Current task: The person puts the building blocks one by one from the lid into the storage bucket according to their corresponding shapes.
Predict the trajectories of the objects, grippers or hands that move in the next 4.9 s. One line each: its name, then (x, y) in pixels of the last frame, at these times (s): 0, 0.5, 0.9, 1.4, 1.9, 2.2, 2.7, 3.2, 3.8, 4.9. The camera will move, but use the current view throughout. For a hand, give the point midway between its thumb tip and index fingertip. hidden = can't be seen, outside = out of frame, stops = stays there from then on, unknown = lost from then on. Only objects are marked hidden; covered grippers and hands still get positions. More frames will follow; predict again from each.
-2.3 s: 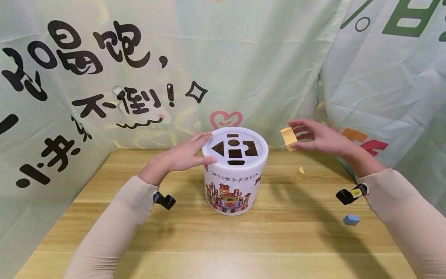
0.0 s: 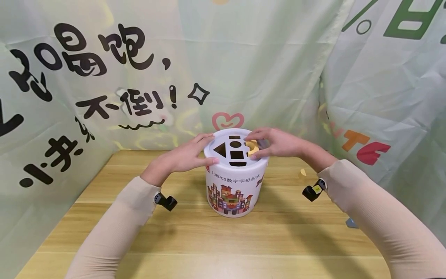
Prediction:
yellow half-round block: (302, 174) (302, 174) (302, 174) (302, 174) (302, 174) (302, 174) (302, 174) (302, 172) (302, 173) (295, 159)
right hand: (251, 150) (255, 147) (265, 144) (283, 148) (296, 159) (301, 164) (306, 169) (305, 170) (306, 171) (299, 157)

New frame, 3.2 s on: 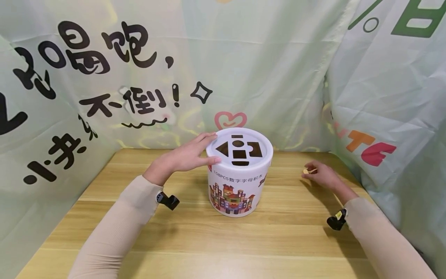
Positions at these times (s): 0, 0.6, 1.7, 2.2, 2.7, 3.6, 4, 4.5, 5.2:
yellow half-round block: (306, 173) (305, 173) (299, 160) (292, 151) (277, 146) (243, 158) (241, 161) (239, 162) hidden
right hand: (308, 171) (309, 171) (303, 157) (297, 149) (282, 143) (245, 157) (243, 161) (243, 161) (248, 160)

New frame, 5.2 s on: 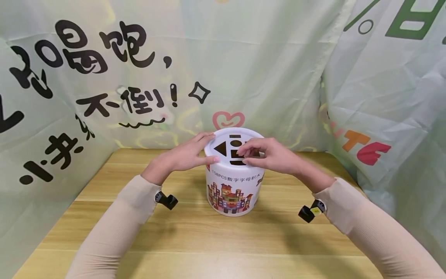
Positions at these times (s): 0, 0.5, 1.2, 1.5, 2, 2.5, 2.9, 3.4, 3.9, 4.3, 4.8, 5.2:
green letter block: (347, 198) (347, 198) (347, 198) (347, 198) (347, 198) (347, 198) (347, 198) (348, 197) (344, 192) (337, 179) (318, 159) (300, 143)
right hand: (246, 159) (263, 157) (296, 165) (311, 170) (334, 181) (347, 190) (352, 194) (355, 196) (350, 189) (342, 176) (324, 157) (304, 140)

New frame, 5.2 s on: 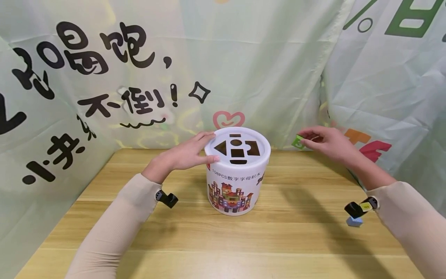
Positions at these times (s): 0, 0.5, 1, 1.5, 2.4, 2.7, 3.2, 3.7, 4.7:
green letter block: (298, 142) (273, 131) (252, 127) (238, 129) (233, 135) hidden hidden hidden hidden
right hand: (304, 139) (277, 129) (256, 124) (242, 126) (238, 131) (247, 129) (269, 133) (292, 146) (331, 186)

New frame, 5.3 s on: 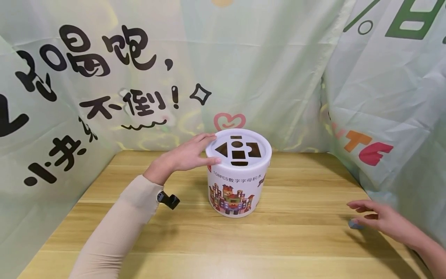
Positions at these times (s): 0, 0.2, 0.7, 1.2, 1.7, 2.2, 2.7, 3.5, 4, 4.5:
blue rectangular block: (355, 224) (355, 224) (355, 224) (346, 213) (331, 190) (312, 166) (289, 146) (251, 130) (237, 133) (233, 136)
right hand: (356, 212) (357, 217) (358, 222) (349, 209) (337, 186) (318, 164) (291, 143) (253, 127) (238, 130) (235, 134)

